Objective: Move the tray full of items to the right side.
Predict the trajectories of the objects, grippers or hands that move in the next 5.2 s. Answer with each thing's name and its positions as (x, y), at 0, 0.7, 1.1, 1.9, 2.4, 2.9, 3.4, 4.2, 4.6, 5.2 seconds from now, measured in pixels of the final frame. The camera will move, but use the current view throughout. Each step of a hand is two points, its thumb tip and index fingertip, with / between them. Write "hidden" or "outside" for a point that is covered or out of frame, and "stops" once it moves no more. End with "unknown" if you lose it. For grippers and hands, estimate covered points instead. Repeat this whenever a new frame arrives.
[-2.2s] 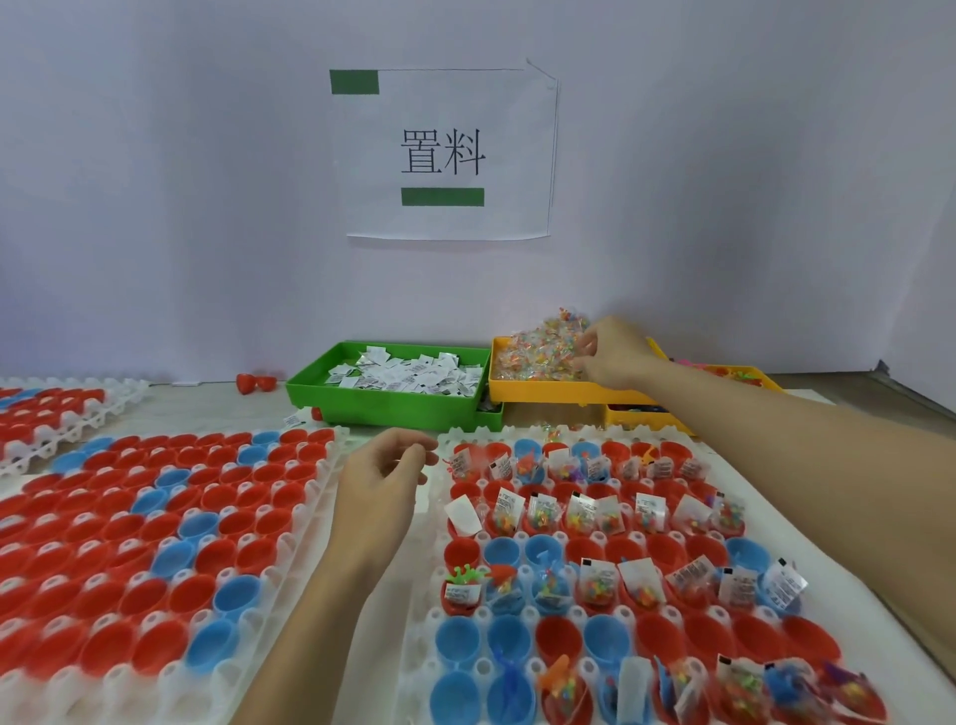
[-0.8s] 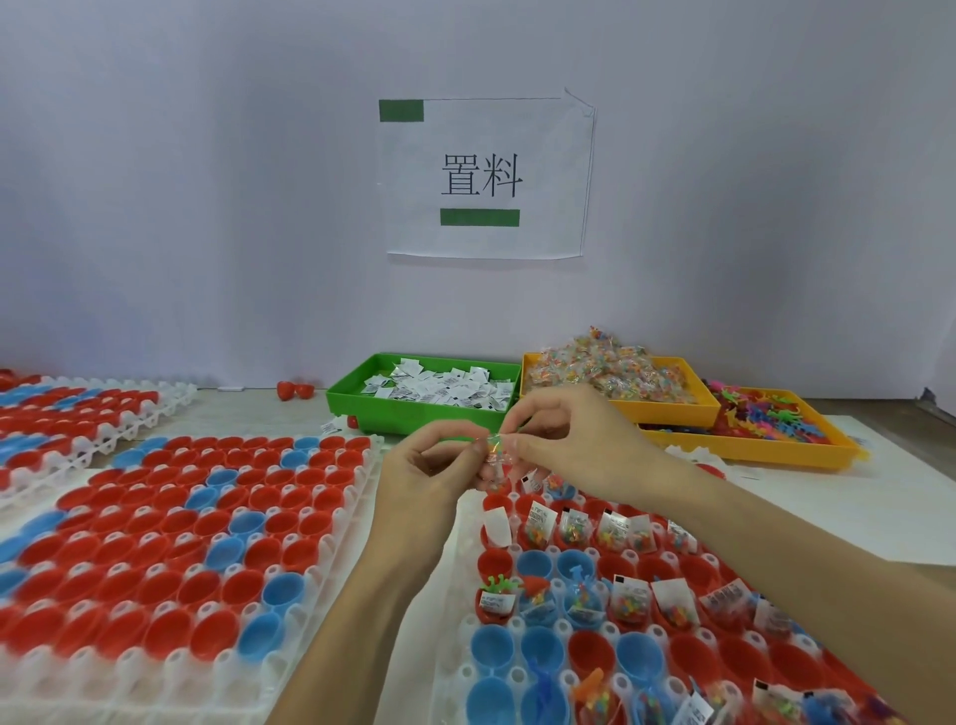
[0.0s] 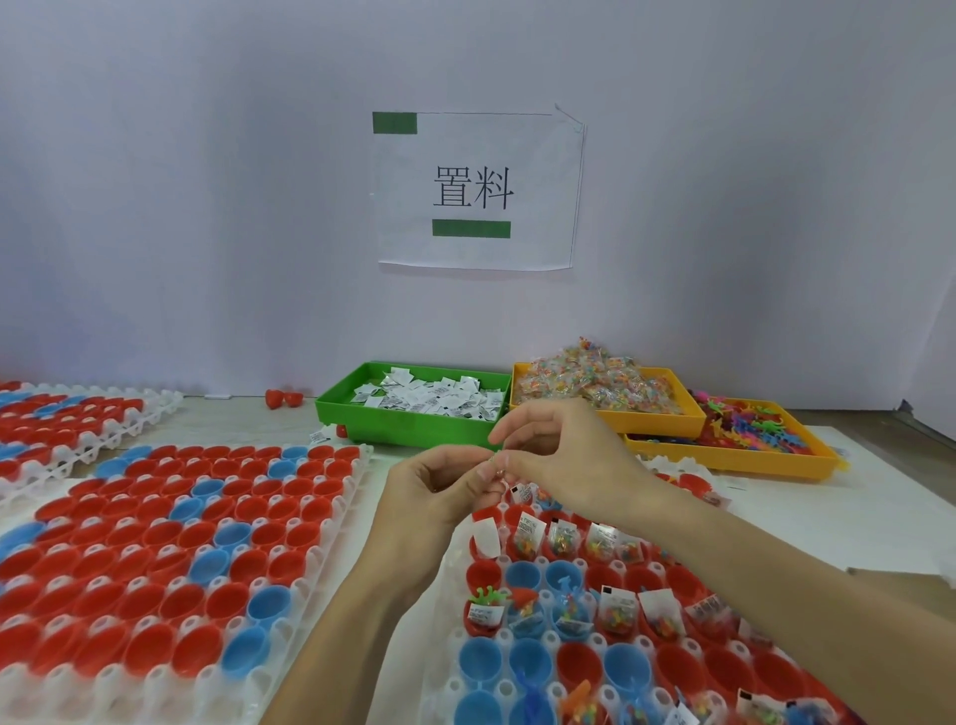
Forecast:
small clear candy packet: (502, 475) (513, 478) (534, 588) (535, 708) (526, 714) (514, 722) stops
small white printed sachet: hidden hidden hidden hidden hidden hidden hidden hidden (502, 633) (519, 702)
left hand: (498, 466)/(499, 452) (510, 487)/(519, 479) (474, 460)/(478, 441) (461, 450)/(471, 442) (463, 452)/(475, 443) (447, 458)/(465, 461) (438, 397)/(445, 382) (465, 365)/(461, 364) (532, 608)/(547, 614) (555, 695)/(559, 691)
right hand: (493, 453)/(488, 439) (518, 463)/(512, 469) (527, 581)/(521, 580) (503, 674)/(496, 679) unknown

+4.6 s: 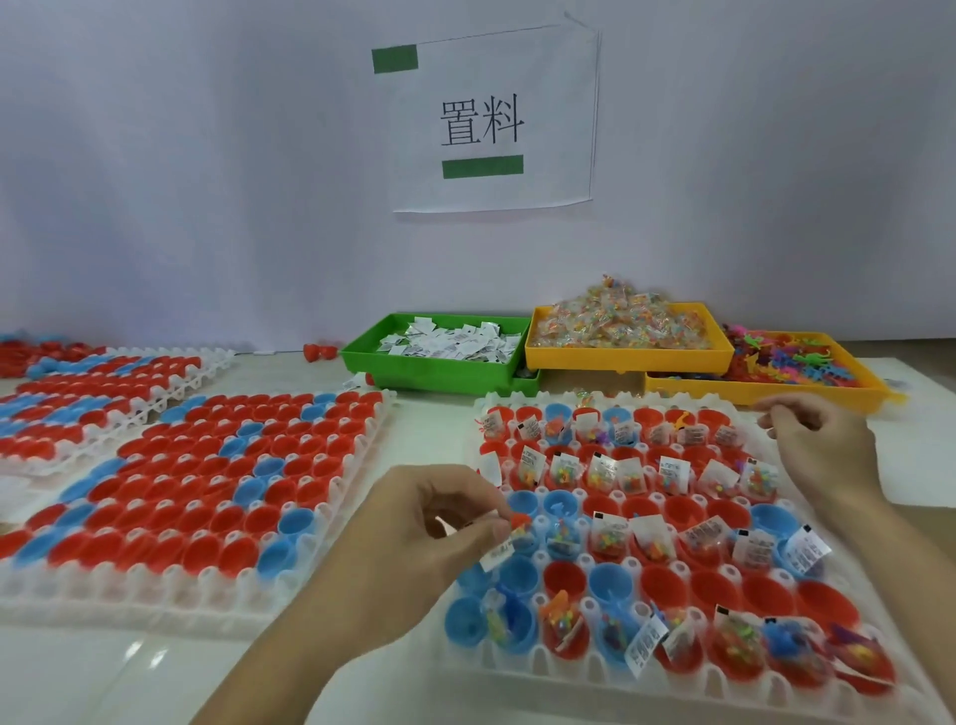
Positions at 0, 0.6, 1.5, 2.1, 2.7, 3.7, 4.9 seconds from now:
small white printed sachet: (497, 552) (511, 610) (510, 591) (509, 601) (521, 600) stops
left hand: (511, 526)/(522, 530) (529, 599)/(530, 596) (512, 572)/(534, 572) (512, 588)/(533, 591) (506, 554)/(536, 562) (440, 406)/(468, 408) (446, 407)/(459, 407)
right hand: (778, 404)/(752, 402) (776, 403)/(749, 403) (774, 402)/(748, 403) (774, 402)/(748, 402) (773, 402)/(748, 404) (788, 397)/(784, 377) (710, 352)/(704, 333)

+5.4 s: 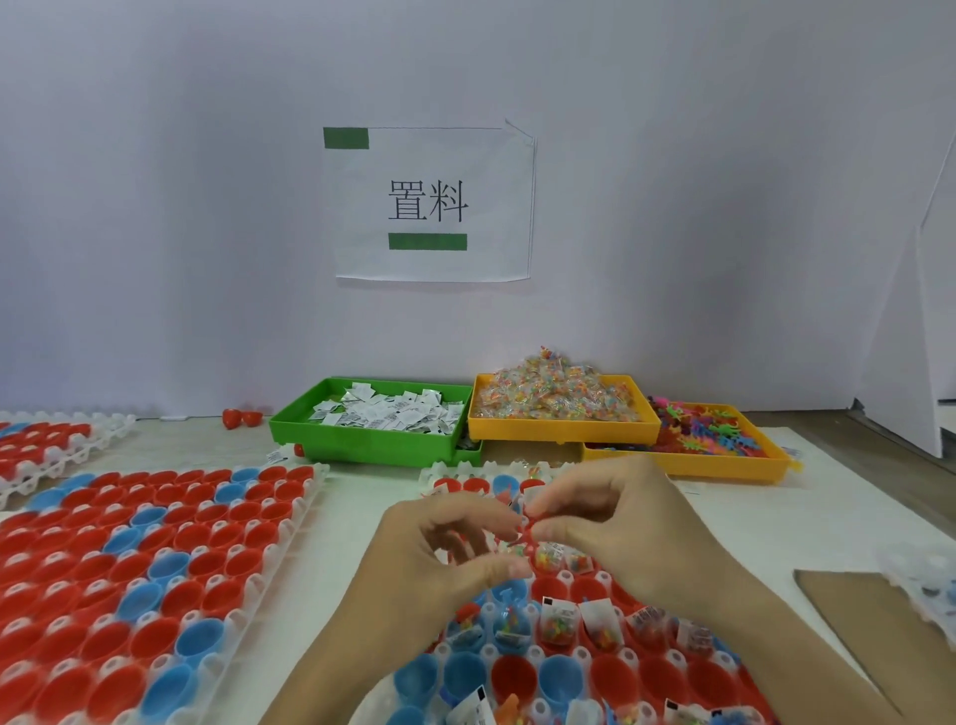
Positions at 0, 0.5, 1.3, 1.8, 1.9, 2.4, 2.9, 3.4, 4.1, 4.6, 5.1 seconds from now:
small red plastic toy: (523, 526) (492, 523) (392, 609) (405, 717) outside (402, 712) stops
left hand: (532, 565)/(528, 533) (488, 538)/(506, 517) (410, 626)/(413, 619) (399, 702)/(416, 687) (407, 704)/(422, 692) (396, 705)/(411, 653) (486, 418)/(482, 412) (533, 405)/(509, 413) (565, 452)/(533, 449) (541, 412)/(533, 421) (387, 542)/(405, 536)
right hand: (528, 525)/(522, 516) (539, 493)/(523, 480) (605, 447)/(585, 440) (607, 452)/(587, 444) (607, 453)/(587, 444) (635, 445)/(616, 436) (711, 478)/(692, 462) stops

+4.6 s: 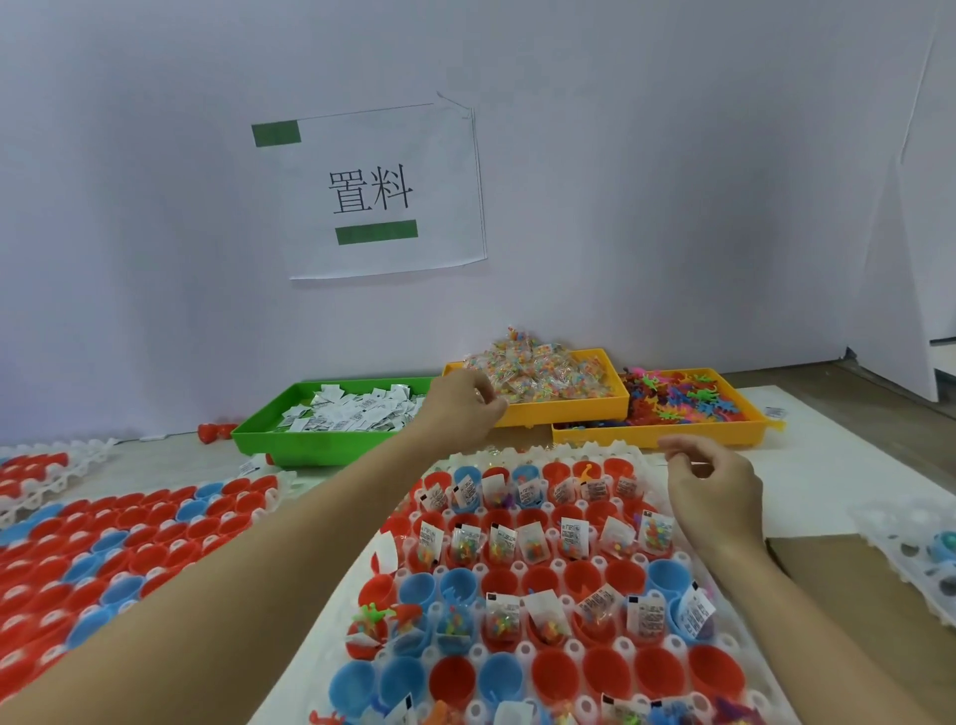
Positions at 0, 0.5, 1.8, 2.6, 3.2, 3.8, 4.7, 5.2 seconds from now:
small clear candy packet: hidden (320, 548) outside stops
small white printed sachet: hidden hidden hidden hidden hidden (434, 386) (394, 627) outside
left hand: (498, 398)/(491, 408) (310, 553)/(326, 545) outside/(351, 719) (334, 581)/(345, 578) (400, 415)/(388, 408) (429, 385)/(432, 389) (358, 523)/(375, 525) (327, 514)/(343, 518)
right hand: (678, 450)/(658, 438) (678, 450)/(657, 439) (678, 453)/(655, 442) (676, 454)/(653, 445) (671, 452)/(649, 441) (638, 400)/(613, 394) (371, 608)/(367, 633) outside/(285, 716)

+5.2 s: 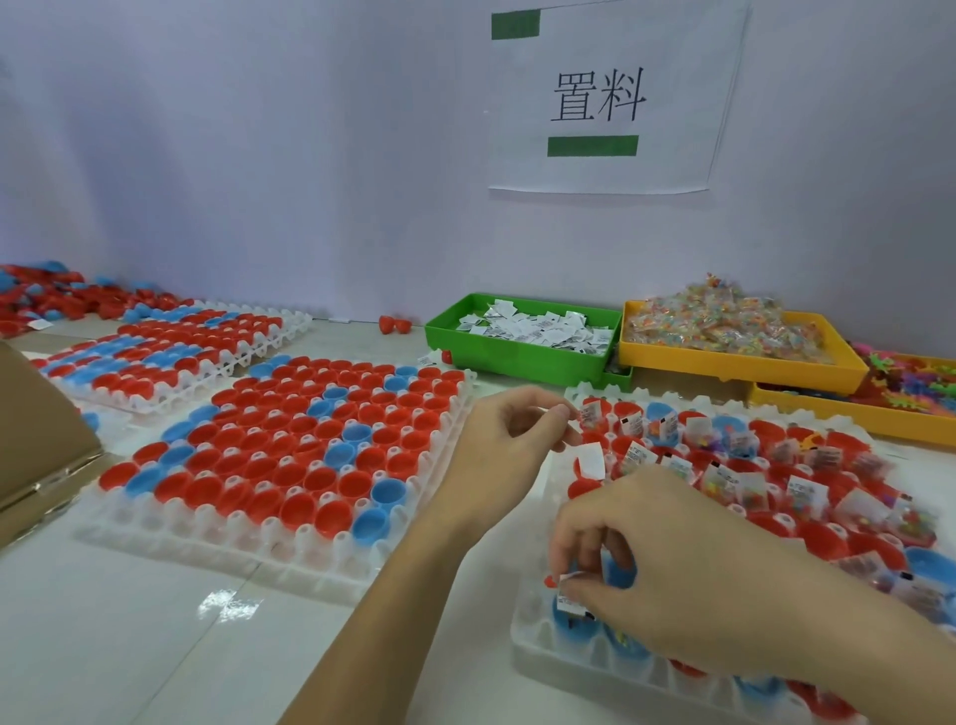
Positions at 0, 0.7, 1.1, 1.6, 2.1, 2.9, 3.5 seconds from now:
small white printed sachet: (572, 596) (568, 605) (568, 610) stops
left hand: (560, 410)/(579, 417) (554, 420)/(580, 422) (538, 462)/(581, 466) (580, 595)/(582, 580) (572, 605)/(569, 522) (527, 485)/(546, 520) (553, 516)/(558, 537)
right hand: (548, 577)/(543, 566) (552, 604)/(548, 603) (554, 601)/(555, 579) (551, 591)/(548, 576) (760, 473)/(724, 493) outside outside

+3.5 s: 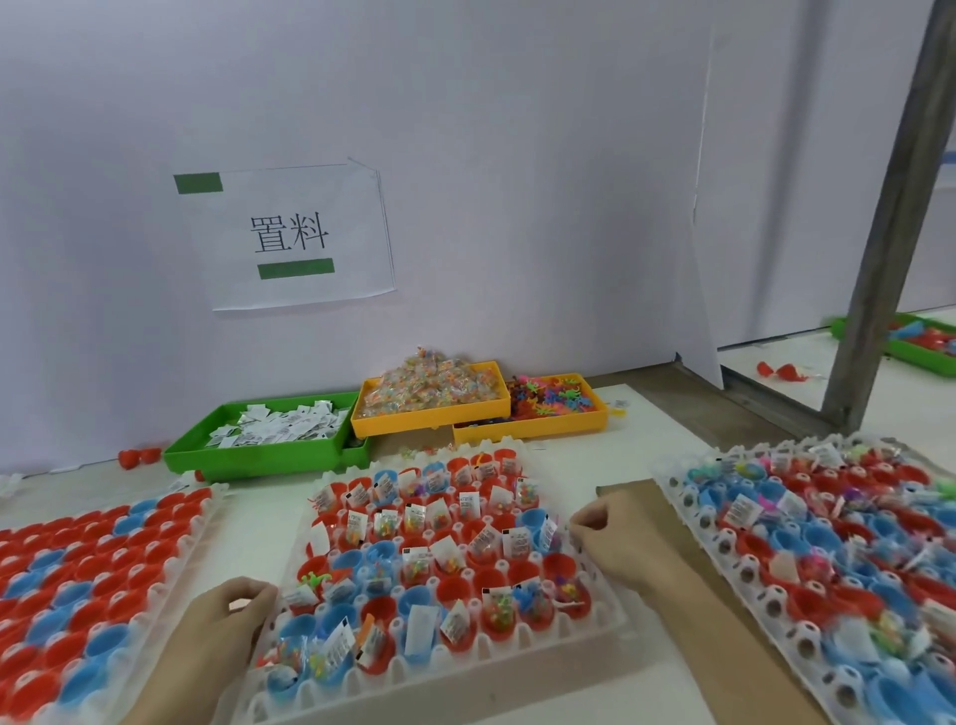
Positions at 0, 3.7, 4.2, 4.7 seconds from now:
white tray of filled red and blue capsules: (426, 544) hidden hidden (520, 492)

